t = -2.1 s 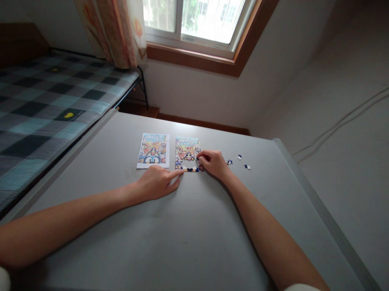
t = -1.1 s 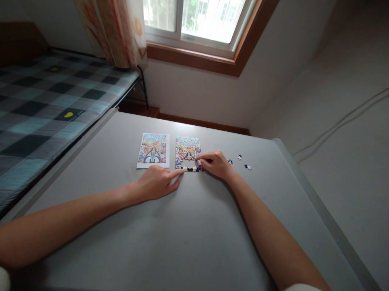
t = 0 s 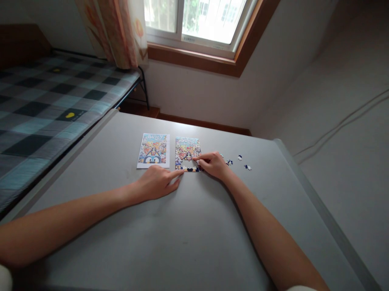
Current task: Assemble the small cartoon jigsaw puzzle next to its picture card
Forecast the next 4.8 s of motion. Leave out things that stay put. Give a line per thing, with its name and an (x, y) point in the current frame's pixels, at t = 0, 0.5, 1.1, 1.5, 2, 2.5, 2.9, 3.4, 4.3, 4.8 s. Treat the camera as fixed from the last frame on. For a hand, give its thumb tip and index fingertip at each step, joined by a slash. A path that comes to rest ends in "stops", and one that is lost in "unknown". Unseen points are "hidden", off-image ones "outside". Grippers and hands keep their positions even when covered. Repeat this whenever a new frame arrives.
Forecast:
right hand: (200, 159)/(195, 161) (201, 160)/(197, 164) (207, 153)/(199, 152) (206, 154)/(199, 153) (205, 154)/(198, 154) (204, 155)/(198, 154) (205, 152)/(199, 150) (203, 151)/(200, 153) (204, 148)/(201, 157) (206, 147)/(201, 157)

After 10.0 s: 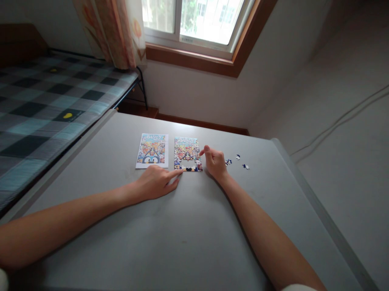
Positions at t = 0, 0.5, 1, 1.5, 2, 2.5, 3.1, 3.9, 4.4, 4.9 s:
right hand: (205, 147)/(199, 157) (205, 147)/(199, 153) (205, 147)/(198, 153) (206, 148)/(197, 154) (203, 149)/(193, 158) (202, 150)/(193, 158) (208, 146)/(206, 136) (215, 144)/(204, 149) (214, 150)/(205, 143) (214, 145)/(204, 144)

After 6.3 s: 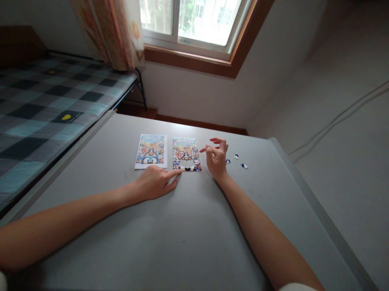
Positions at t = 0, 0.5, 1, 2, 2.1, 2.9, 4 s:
right hand: (208, 145)/(200, 152) (207, 145)/(199, 148) (200, 150)/(193, 159) (202, 148)/(194, 156) stops

